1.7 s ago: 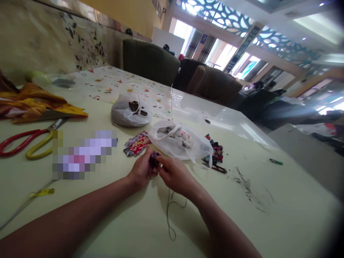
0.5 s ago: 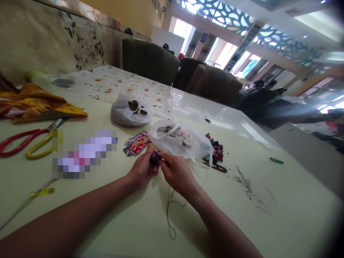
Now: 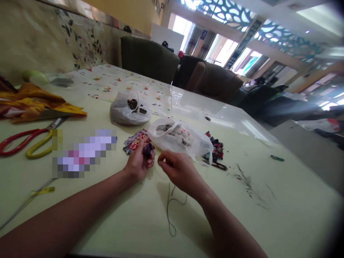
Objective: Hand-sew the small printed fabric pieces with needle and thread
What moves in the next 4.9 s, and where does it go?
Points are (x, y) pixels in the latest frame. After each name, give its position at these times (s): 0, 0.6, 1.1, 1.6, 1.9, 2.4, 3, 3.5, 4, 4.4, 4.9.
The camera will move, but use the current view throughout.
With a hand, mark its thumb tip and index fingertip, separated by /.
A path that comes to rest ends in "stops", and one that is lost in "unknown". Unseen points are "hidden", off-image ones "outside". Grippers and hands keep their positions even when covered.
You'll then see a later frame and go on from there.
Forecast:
small purple fabric pouch: (148, 151) (151, 154) (151, 155) (152, 150) (147, 148) (148, 148) (156, 157) (146, 147) (147, 148) (151, 153) (152, 152)
left hand: (144, 139)/(153, 149) (149, 138)/(157, 151) (148, 139)/(157, 151) (150, 139)/(156, 151) (143, 136)/(153, 146) (145, 138)/(154, 149) (153, 143)/(159, 159) (141, 137)/(152, 147) (142, 137)/(153, 147) (149, 138)/(154, 152) (150, 140)/(155, 155)
right hand: (161, 162)/(158, 165) (156, 162)/(152, 155) (153, 162)/(149, 158) (158, 157)/(155, 157) (156, 175)/(152, 176) (160, 168)/(158, 172) (164, 156)/(158, 156) (157, 176)/(152, 179) (153, 175)/(148, 177) (158, 160)/(152, 154) (157, 160)/(153, 154)

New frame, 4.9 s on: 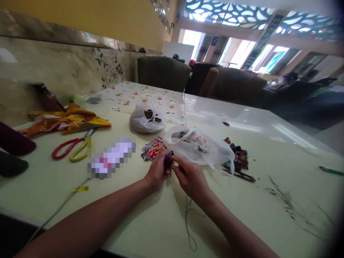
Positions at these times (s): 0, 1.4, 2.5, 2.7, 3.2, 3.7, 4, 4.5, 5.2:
small purple fabric pouch: (168, 158) (169, 160) (170, 161) (171, 161) (170, 160) (175, 163) (204, 158) (206, 150) (206, 148)
needle with dark thread: (188, 213) (188, 213) (188, 213) (188, 213) (188, 213) (188, 213) (198, 206) (184, 198) (186, 199)
left hand: (166, 146)/(171, 161) (166, 147)/(173, 160) (168, 148)/(175, 161) (169, 148)/(176, 161) (169, 147)/(176, 160) (175, 149)/(180, 162) (204, 143)/(212, 156) (205, 146)/(209, 148) (202, 141)/(211, 147)
right hand: (173, 166)/(169, 160) (208, 148)/(203, 148) (209, 146)/(206, 144) (207, 143)/(203, 140) (205, 147)/(201, 141) (207, 144)/(207, 147) (204, 142)/(205, 143) (215, 147)/(210, 140) (218, 148)/(215, 144)

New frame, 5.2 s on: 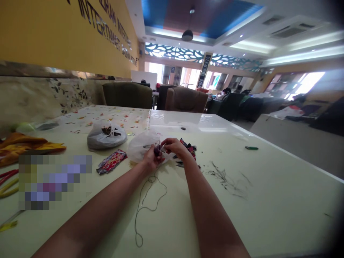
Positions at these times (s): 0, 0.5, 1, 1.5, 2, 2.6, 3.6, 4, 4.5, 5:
small purple fabric pouch: (157, 150) (155, 154) (147, 161) (147, 165) stops
left hand: (154, 146)/(160, 148) (151, 148)/(160, 150) (142, 152)/(150, 159) (144, 154)/(152, 163) (144, 155)/(150, 165) (141, 154)/(150, 164) (140, 152)/(149, 161) stops
right hand: (165, 148)/(162, 145) (164, 143)/(163, 141) (154, 157)/(152, 155) (155, 158)/(151, 158) (150, 160)/(148, 160) (150, 162)/(149, 161) (155, 159)/(151, 158) (152, 163)/(149, 162) stops

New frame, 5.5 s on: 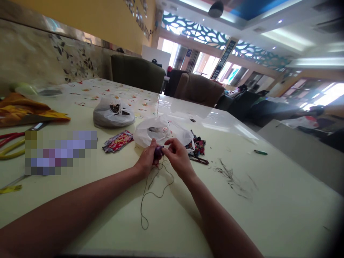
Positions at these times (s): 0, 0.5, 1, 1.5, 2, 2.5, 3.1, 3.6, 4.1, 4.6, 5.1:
small purple fabric pouch: (158, 153) (155, 150) (162, 147) (161, 146) (157, 147) (154, 147) (156, 150) (159, 153) (168, 144) (172, 141) (163, 139)
left hand: (155, 137)/(163, 150) (152, 135)/(161, 146) (163, 141)/(163, 150) (159, 138)/(161, 150) (157, 137)/(159, 144) (154, 136)/(157, 145) (155, 135)/(156, 148) (161, 139)/(160, 151) (171, 138)/(170, 136) (176, 139)/(173, 138) (166, 128)/(166, 129)
right hand: (165, 150)/(165, 147) (155, 157)/(152, 160) (163, 147)/(158, 145) (162, 150)/(155, 144) (160, 154)/(155, 148) (167, 146)/(163, 145) (172, 141)/(170, 139) (179, 140)/(176, 140) (179, 137)/(178, 138) (176, 138)/(175, 139) (187, 133)/(187, 135)

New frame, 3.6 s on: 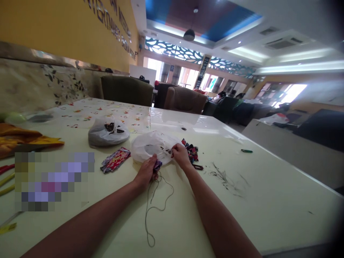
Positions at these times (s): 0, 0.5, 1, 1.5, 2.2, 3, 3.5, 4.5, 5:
small purple fabric pouch: (157, 166) (164, 155) (167, 152) (159, 151) (155, 158) (155, 163) (155, 162) (151, 159) (159, 166)
left hand: (157, 152)/(157, 164) (166, 150)/(165, 148) (170, 150)/(168, 149) (161, 140)/(160, 141) (154, 149)/(158, 152) (153, 153)/(155, 159) (152, 152)/(155, 157) (151, 152)/(151, 157) (164, 158)/(162, 161)
right hand: (173, 150)/(171, 151) (173, 148)/(173, 149) (171, 149)/(170, 150) (180, 143)/(180, 144) (164, 155)/(164, 156) (158, 160)/(156, 160) (162, 158)/(158, 159) (164, 168)/(161, 168) (166, 160)/(165, 162)

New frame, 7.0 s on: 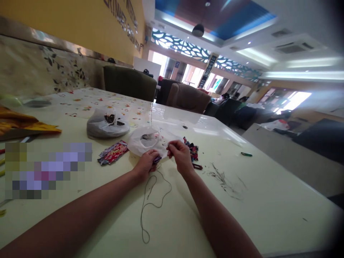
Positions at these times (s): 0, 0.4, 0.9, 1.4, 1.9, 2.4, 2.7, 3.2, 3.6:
left hand: (161, 153)/(158, 155) (157, 151)/(154, 154) (156, 148)/(158, 155) (154, 146)/(156, 155) (152, 147)/(154, 156) (151, 146)/(155, 155) (153, 146)/(156, 156) (159, 148)/(160, 161) (151, 146)/(155, 154)
right hand: (169, 144)/(168, 144) (168, 143)/(166, 142) (164, 153)/(164, 154) (160, 157)/(159, 159) (160, 159)/(157, 162) (158, 161)/(152, 162) (159, 161)/(153, 160) (160, 159)/(160, 157) (160, 157)/(156, 156)

